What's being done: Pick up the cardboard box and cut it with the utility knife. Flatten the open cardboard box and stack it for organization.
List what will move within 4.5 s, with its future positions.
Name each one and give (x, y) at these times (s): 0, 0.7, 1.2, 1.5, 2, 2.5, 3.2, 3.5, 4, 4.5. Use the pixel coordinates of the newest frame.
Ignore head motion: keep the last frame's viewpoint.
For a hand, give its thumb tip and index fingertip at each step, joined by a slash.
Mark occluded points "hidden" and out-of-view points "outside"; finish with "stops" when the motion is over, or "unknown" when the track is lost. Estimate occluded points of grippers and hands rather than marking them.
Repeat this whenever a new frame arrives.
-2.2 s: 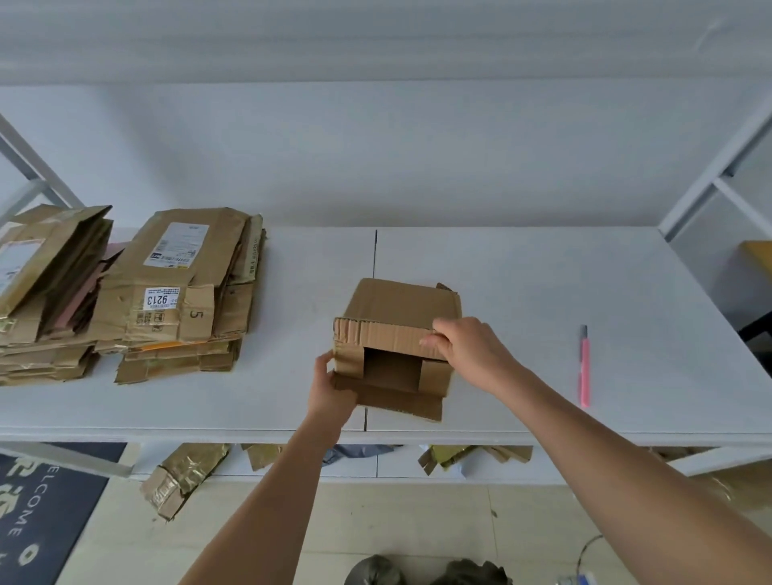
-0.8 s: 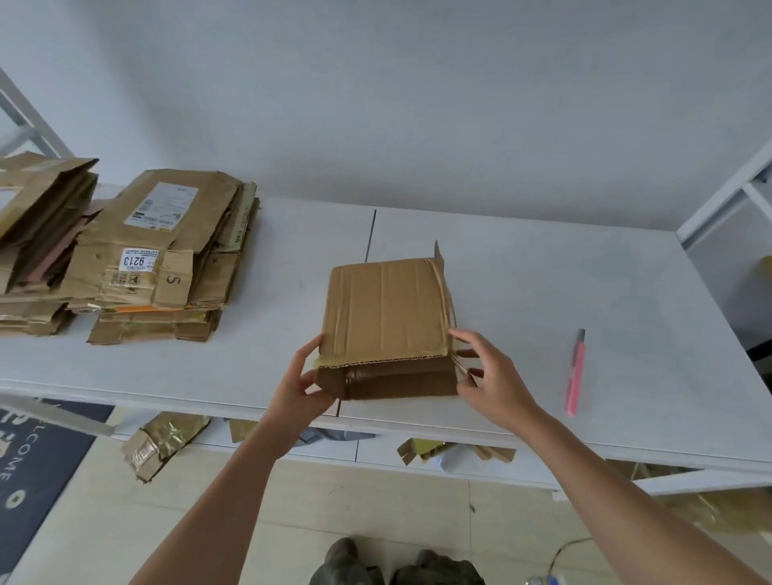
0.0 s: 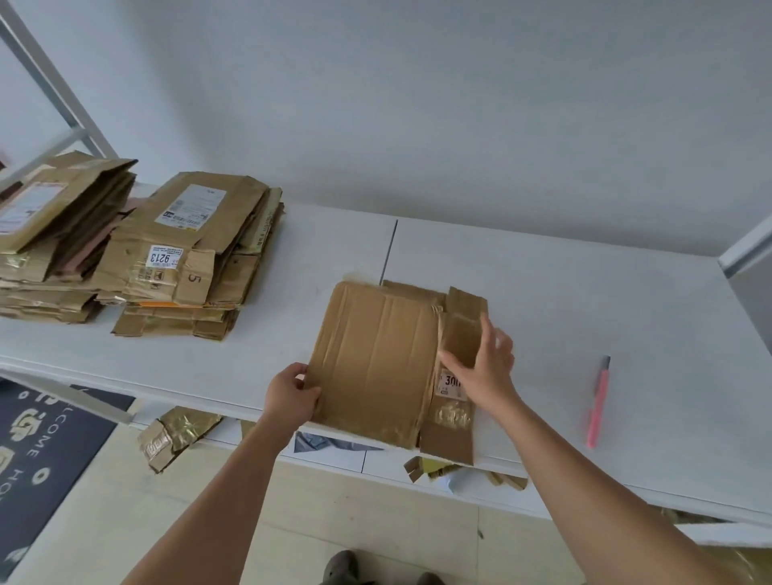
small brown cardboard box with red-stamped label: (396, 365) (436, 346) (437, 369) (431, 365) (426, 363) (423, 362) (423, 365) (425, 364) (409, 345) (292, 300)
left hand: (313, 391)/(314, 375) (329, 327)/(342, 318) (376, 399)/(372, 360) (374, 396)/(371, 366) (398, 381)/(390, 346) (398, 362)/(390, 359) (399, 361)/(395, 329) (412, 367)/(394, 327) (349, 367)/(272, 346) (236, 318)/(231, 314)
right hand: (441, 352)/(484, 314) (494, 380)/(486, 373) (494, 399)/(473, 384) (448, 401)/(471, 359) (443, 383)/(468, 347) (444, 360)/(460, 346) (435, 358)/(451, 324) (451, 359)/(462, 328) (465, 333)/(464, 339) (345, 313)/(379, 310)

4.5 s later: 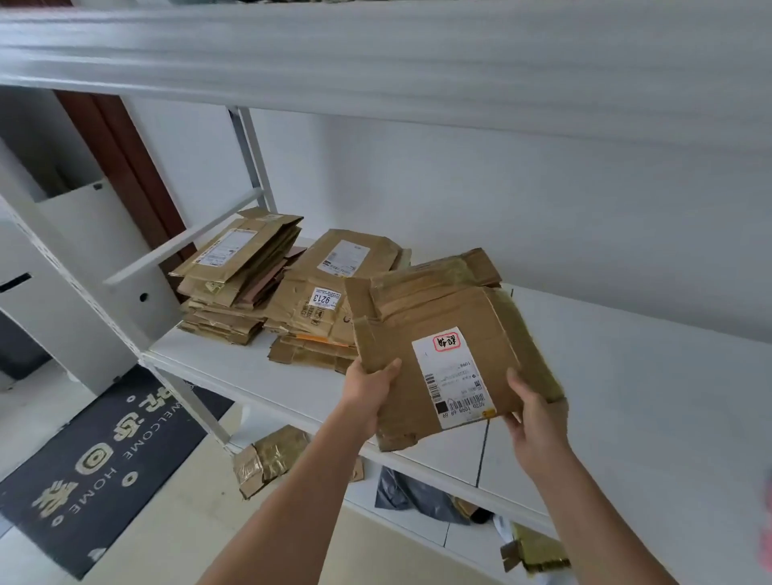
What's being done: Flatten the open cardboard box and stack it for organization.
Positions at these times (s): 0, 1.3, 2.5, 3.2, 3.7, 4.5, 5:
small brown cardboard box with red-stamped label: (449, 352) (493, 357) (371, 335) (370, 332) hidden hidden hidden
wide stack of flattened boxes with 9213 label: (332, 293) (332, 293) (321, 294) (330, 300) (338, 303) (325, 313) (322, 313)
left hand: (400, 361)/(392, 356) (336, 352)/(350, 303) (311, 322)/(331, 290) (317, 301)/(293, 267) (317, 307)/(284, 298) (293, 305)/(278, 316) (286, 320)/(263, 297)
right hand: (500, 372)/(525, 374) (505, 381)/(539, 393) (391, 332)/(400, 322) (364, 320)/(372, 313) (380, 333)/(385, 331) (373, 334)/(385, 327) (362, 349)/(384, 340)

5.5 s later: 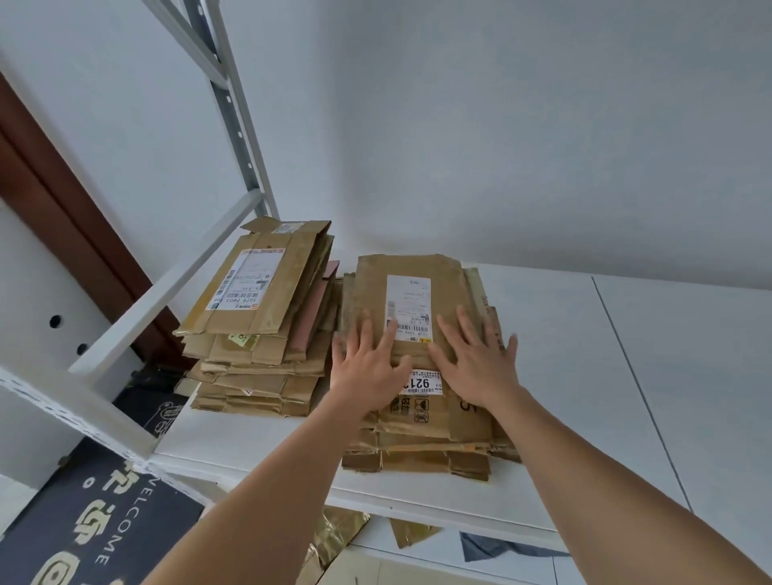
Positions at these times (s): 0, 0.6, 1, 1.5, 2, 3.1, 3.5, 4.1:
narrow stack of flattened boxes with pink piece: (261, 314) (261, 314) (261, 314) (261, 314) (261, 314) (272, 323) (275, 343) (272, 346)
left hand: (404, 351)/(392, 310) (423, 348)/(373, 306) (417, 348)/(388, 305) (419, 370)/(385, 323) (249, 298)/(235, 274) (253, 317)/(235, 337) (242, 340)/(242, 354) (252, 323)/(259, 321)
right hand: (429, 341)/(439, 310) (448, 331)/(481, 303) (452, 347)/(465, 319) (442, 352)/(454, 323) (441, 318)/(446, 294) (290, 342)/(323, 321) (285, 372)/(322, 362) (278, 329)/(305, 302)

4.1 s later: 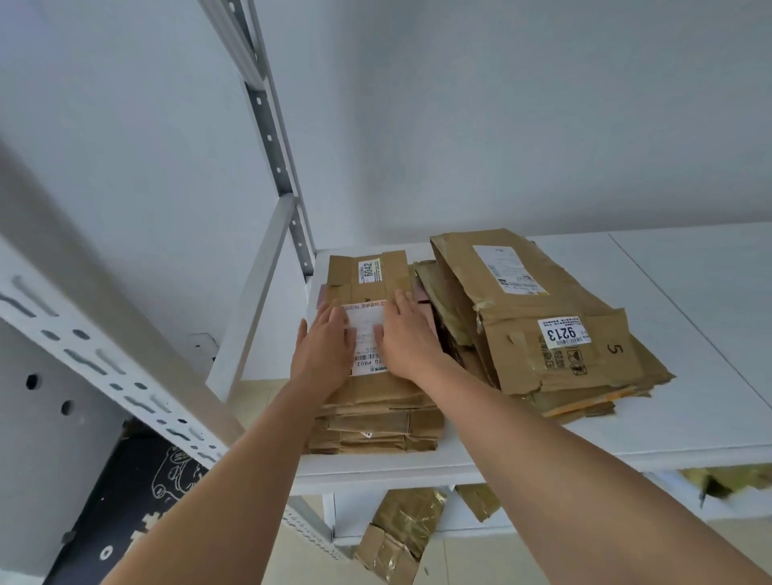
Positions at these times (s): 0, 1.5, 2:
narrow stack of flattened boxes with pink piece: (372, 344) (356, 330) (366, 325)
left hand: (346, 324)/(348, 322) (344, 324)/(318, 312) (343, 317)/(310, 308)
right hand: (376, 325)/(390, 295) (376, 335)/(396, 302) (384, 334)/(407, 304)

